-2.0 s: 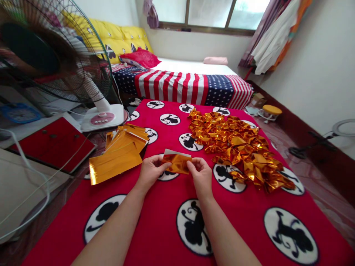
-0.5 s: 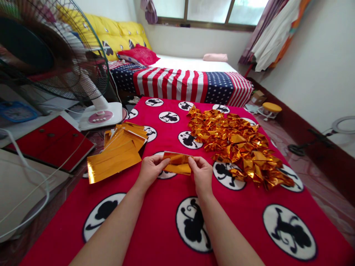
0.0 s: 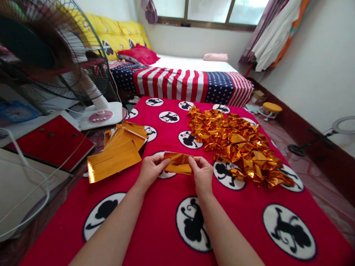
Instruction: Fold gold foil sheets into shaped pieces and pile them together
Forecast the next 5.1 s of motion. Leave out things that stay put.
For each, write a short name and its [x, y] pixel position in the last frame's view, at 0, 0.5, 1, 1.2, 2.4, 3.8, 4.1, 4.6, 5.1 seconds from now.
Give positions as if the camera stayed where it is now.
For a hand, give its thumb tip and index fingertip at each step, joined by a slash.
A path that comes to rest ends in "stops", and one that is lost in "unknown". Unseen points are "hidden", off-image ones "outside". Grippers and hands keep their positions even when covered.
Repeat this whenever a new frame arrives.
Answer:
left hand: [172, 160]/[172, 161] [170, 159]/[170, 165] [170, 160]/[167, 167] [170, 162]/[167, 169] [172, 165]/[173, 164] [170, 166]/[170, 166] [172, 173]/[173, 165] [181, 168]/[182, 156] [201, 177]/[198, 156]
right hand: [190, 157]/[189, 161] [191, 157]/[190, 162] [190, 157]/[190, 163] [189, 159]/[189, 165] [180, 165]/[184, 165] [146, 182]/[164, 158] [159, 182]/[176, 161] [171, 185]/[180, 163] [173, 183]/[174, 164]

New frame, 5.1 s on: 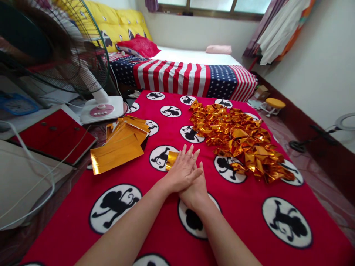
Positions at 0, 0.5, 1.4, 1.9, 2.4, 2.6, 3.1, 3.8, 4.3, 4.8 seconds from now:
gold foil sheet with white backing: [175, 160] [181, 162] [181, 162] [183, 162] [182, 156] [181, 157] [182, 158] [183, 151] [182, 148] [188, 147]
left hand: [202, 171]/[200, 150] [181, 161]/[180, 147] [179, 160]/[179, 147] [180, 160]/[178, 146] [174, 150]/[173, 147] [174, 150]/[174, 151] [171, 148]/[173, 155] [171, 148]/[174, 149] [183, 157]/[181, 161] [181, 154]/[179, 163]
right hand: [175, 176]/[176, 158] [180, 174]/[183, 157] [174, 171]/[187, 151] [188, 159]/[199, 147] [191, 154]/[199, 146] [192, 153]/[195, 149] [194, 152]/[191, 154] [192, 152]/[192, 160] [189, 154]/[189, 160] [190, 155]/[191, 161]

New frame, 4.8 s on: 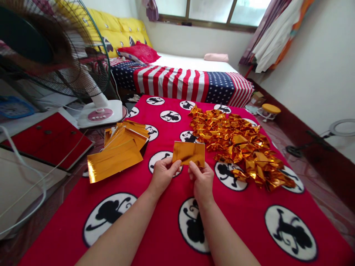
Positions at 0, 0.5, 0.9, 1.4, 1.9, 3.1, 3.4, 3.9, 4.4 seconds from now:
gold foil sheet with white backing: [189, 154] [190, 156] [186, 152] [183, 154] [191, 154] [188, 160] [187, 158] [185, 163] [181, 154]
left hand: [182, 161]/[179, 170] [182, 163]/[179, 171] [177, 158]/[174, 167] [187, 166]/[187, 165] [180, 163]/[180, 165] [187, 165]/[183, 172] [186, 166]/[184, 174] [177, 158]/[177, 161] [175, 157]/[170, 150]
right hand: [191, 162]/[192, 168] [189, 163]/[195, 174] [203, 160]/[198, 166] [188, 163]/[186, 166] [196, 162]/[196, 170] [187, 164]/[188, 172] [195, 161]/[196, 169] [196, 160]/[197, 160] [193, 160]/[194, 156]

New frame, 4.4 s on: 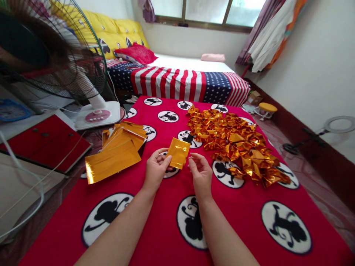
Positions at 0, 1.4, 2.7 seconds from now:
left hand: [173, 156]/[168, 150] [174, 165]/[182, 154] [175, 167]/[185, 165]
right hand: [190, 159]/[191, 155] [194, 167]/[189, 154] [191, 167]/[186, 163]

